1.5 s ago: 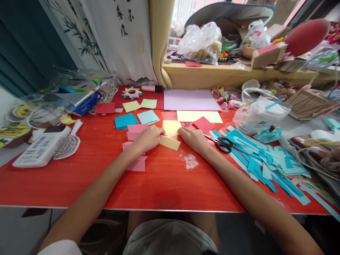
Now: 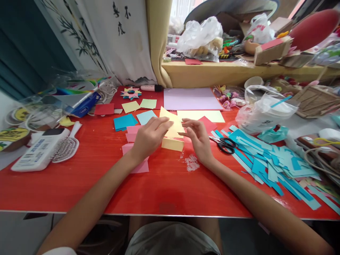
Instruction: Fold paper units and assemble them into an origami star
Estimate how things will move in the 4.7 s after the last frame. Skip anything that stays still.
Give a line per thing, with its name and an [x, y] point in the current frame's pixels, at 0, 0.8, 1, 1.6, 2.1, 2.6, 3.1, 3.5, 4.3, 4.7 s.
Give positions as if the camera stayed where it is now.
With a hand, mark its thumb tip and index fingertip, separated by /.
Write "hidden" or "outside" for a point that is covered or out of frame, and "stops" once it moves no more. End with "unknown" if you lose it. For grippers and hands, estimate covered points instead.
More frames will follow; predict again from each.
yellow paper square: [173, 123] [178, 130] [180, 126] [178, 127] [177, 131] [179, 132] [178, 132] [178, 133] [179, 135] [174, 146]
left hand: [166, 128]/[172, 124] [173, 132]/[172, 134] [176, 133]/[175, 133] [176, 132]/[175, 117] [174, 133]/[176, 121] [176, 133]/[177, 126] [175, 134]/[177, 127] [175, 134]/[178, 130] [176, 136]/[176, 137] [179, 135]/[175, 138]
right hand: [186, 131]/[184, 128] [185, 130]/[180, 125] [185, 130]/[183, 122] [182, 131]/[180, 128] [183, 131]/[179, 131] [183, 130]/[180, 134] [183, 130]/[180, 134] [183, 130]/[180, 135] [182, 131]/[181, 135] [177, 138]/[179, 142]

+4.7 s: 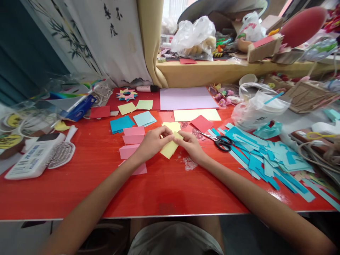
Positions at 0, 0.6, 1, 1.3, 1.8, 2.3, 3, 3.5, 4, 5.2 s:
yellow paper square: [171, 147] [178, 141] [176, 141] [176, 146] [166, 135] [173, 152] stops
yellow paper square: [172, 126] [172, 126] [172, 126] [172, 126] [172, 126] [172, 126] [171, 130] [169, 131] [169, 130] [179, 130]
left hand: [175, 135]/[172, 139] [173, 133]/[172, 137] [171, 131]/[169, 136] [174, 134]/[173, 138] [161, 123]/[161, 127] [166, 133]/[165, 136] [160, 133]/[162, 138] [162, 138]/[160, 139] [159, 139]/[161, 140] [167, 134]/[169, 136]
right hand: [174, 138]/[176, 142] [179, 132]/[179, 136] [177, 133]/[176, 136] [174, 136]/[176, 141] [174, 135]/[174, 142] [194, 122]/[185, 130] [175, 137]/[174, 126] [175, 138]/[173, 136] [178, 135]/[177, 138] [186, 127]/[181, 119]

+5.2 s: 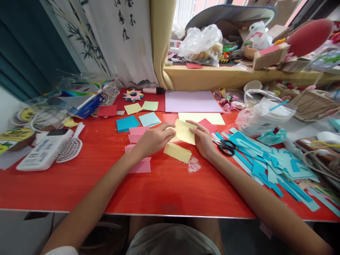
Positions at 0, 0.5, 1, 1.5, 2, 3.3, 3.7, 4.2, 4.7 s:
yellow paper square: [185, 131] [180, 132] [180, 131] [180, 131] [180, 131] [179, 133] [179, 135] [179, 138] [176, 149]
left hand: [172, 135]/[174, 137] [170, 130]/[170, 133] [173, 134]/[174, 125] [174, 135]/[174, 127] [175, 135]/[174, 131] [175, 135]/[173, 135] [175, 137]/[174, 137] [176, 137]/[175, 141] [179, 139]/[175, 143]
right hand: [191, 129]/[186, 121] [189, 130]/[184, 119] [185, 132]/[183, 122] [183, 134]/[182, 126] [183, 134]/[182, 131] [182, 135]/[182, 133] [182, 136]/[181, 134] [181, 138]/[181, 135] [181, 139]/[179, 134]

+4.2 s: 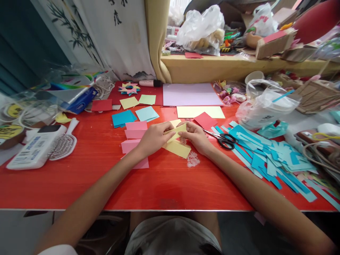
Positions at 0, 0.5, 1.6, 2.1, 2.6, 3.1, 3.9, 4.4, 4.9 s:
yellow paper square: [177, 132] [174, 144] [174, 149] [166, 123] [172, 138] stops
yellow paper square: [175, 123] [175, 123] [175, 123] [175, 123] [175, 123] [174, 127] [181, 117] [177, 124] [180, 125]
left hand: [175, 132]/[173, 136] [177, 133]/[173, 138] [174, 131]/[173, 135] [157, 113]/[155, 113] [166, 128]/[167, 126] [162, 128]/[168, 126] [166, 127]/[172, 118] [167, 126]/[178, 127] [176, 130]/[179, 129]
right hand: [179, 133]/[179, 129] [179, 133]/[177, 128] [173, 141]/[183, 148] [181, 127]/[177, 124] [186, 124]/[183, 123] [181, 131]/[177, 123] [189, 123]/[188, 119] [186, 123]/[182, 118] [184, 127]/[181, 123]

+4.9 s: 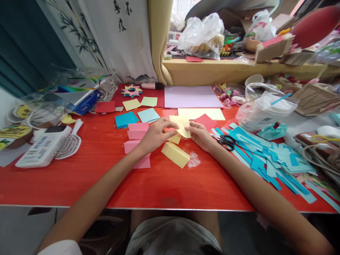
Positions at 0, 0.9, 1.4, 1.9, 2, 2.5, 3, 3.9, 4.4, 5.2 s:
yellow paper square: [181, 126] [177, 122] [179, 125] [179, 126] [179, 126] [179, 127] [179, 127] [178, 132] [173, 144] [173, 149]
left hand: [177, 131]/[180, 129] [169, 123]/[168, 126] [170, 127]/[168, 118] [173, 129]/[172, 122] [173, 129]/[172, 122] [173, 129]/[173, 123] [173, 130]/[174, 124] [176, 131]/[175, 134] [177, 131]/[176, 136] [177, 130]/[170, 137]
right hand: [185, 129]/[182, 124] [187, 126]/[181, 123] [186, 126]/[183, 124] [186, 125]/[184, 127] [186, 125]/[184, 127] [186, 126]/[183, 128] [186, 126]/[184, 130] [182, 129]/[181, 133] [178, 135]/[181, 141] [173, 141]/[180, 148]

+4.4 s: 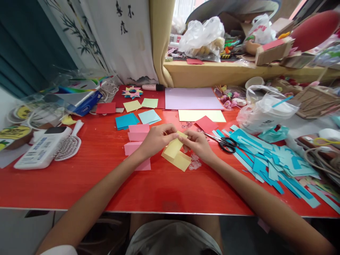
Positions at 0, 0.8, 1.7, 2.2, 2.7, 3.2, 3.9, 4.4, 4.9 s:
yellow paper square: [174, 147] [175, 151] [174, 135] [176, 134] [176, 131] [178, 130] [179, 130] [178, 132] [176, 131]
left hand: [179, 134]/[177, 138] [178, 133]/[171, 139] [172, 120]/[167, 128] [172, 126]/[171, 128] [168, 124]/[168, 127] [164, 121]/[164, 124] [165, 122]/[165, 125] [168, 126]/[167, 129] [164, 130]/[166, 133]
right hand: [180, 137]/[182, 143] [175, 144]/[181, 150] [178, 136]/[176, 140] [183, 132]/[180, 137] [187, 128]/[183, 132] [186, 128]/[187, 132] [193, 125]/[195, 119] [184, 132]/[182, 123] [185, 133]/[183, 123]

